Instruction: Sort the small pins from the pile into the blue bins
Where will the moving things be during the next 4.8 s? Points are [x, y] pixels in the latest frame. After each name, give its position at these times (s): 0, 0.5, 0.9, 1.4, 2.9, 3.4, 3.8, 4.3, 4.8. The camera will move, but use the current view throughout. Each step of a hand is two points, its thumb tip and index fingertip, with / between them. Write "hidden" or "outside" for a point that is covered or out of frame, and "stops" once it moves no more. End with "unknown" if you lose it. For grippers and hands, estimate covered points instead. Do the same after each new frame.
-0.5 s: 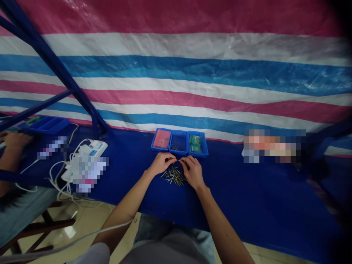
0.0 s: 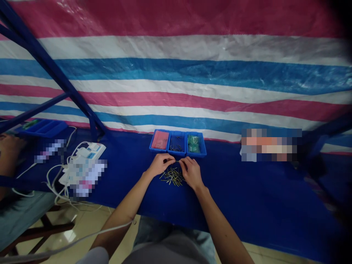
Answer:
small metal pin: [177, 161] [177, 162] [176, 162] [177, 162] [178, 159] [171, 150] [172, 149] hidden hidden
left hand: [175, 161]/[175, 162] [176, 162]/[175, 163] [176, 163]/[176, 163] [176, 163]/[177, 164] [174, 159]/[174, 159] [168, 152]/[167, 150] [169, 153]/[169, 149] [174, 159]/[175, 157] [175, 163]/[174, 163]

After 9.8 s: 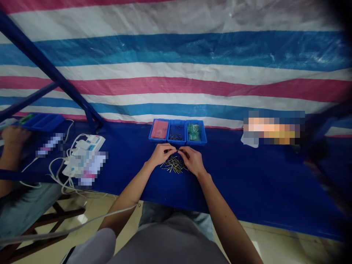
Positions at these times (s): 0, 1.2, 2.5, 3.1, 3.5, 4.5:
small metal pin: hidden hidden hidden hidden [180, 157] [181, 149]
left hand: [177, 150]/[178, 152] [177, 150]/[177, 151] [172, 143]/[172, 137] [175, 148]/[175, 149] stops

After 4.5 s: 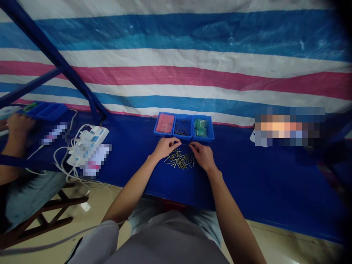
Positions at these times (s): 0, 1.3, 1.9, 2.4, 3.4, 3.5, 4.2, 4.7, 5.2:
right hand: [191, 146]/[190, 145] [185, 147]/[188, 155] [184, 148]/[183, 151] [185, 146]/[187, 154] [185, 147]/[183, 146] [186, 147]/[183, 146] [187, 145]/[186, 148] stops

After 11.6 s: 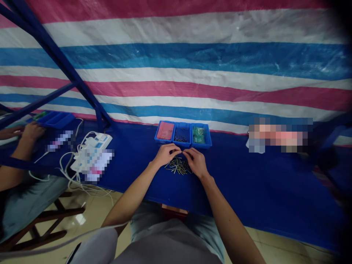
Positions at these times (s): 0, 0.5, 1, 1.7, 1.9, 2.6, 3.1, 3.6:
small metal pin: [182, 152] [183, 152] [183, 152] [183, 150] [182, 150] [177, 140] stops
left hand: [181, 152]/[181, 152] [181, 151]/[181, 152] [181, 151]/[182, 152] [181, 150]/[181, 151] [181, 150]/[181, 151] [174, 143]/[174, 143] [173, 142]/[172, 140] [174, 143]/[175, 140]

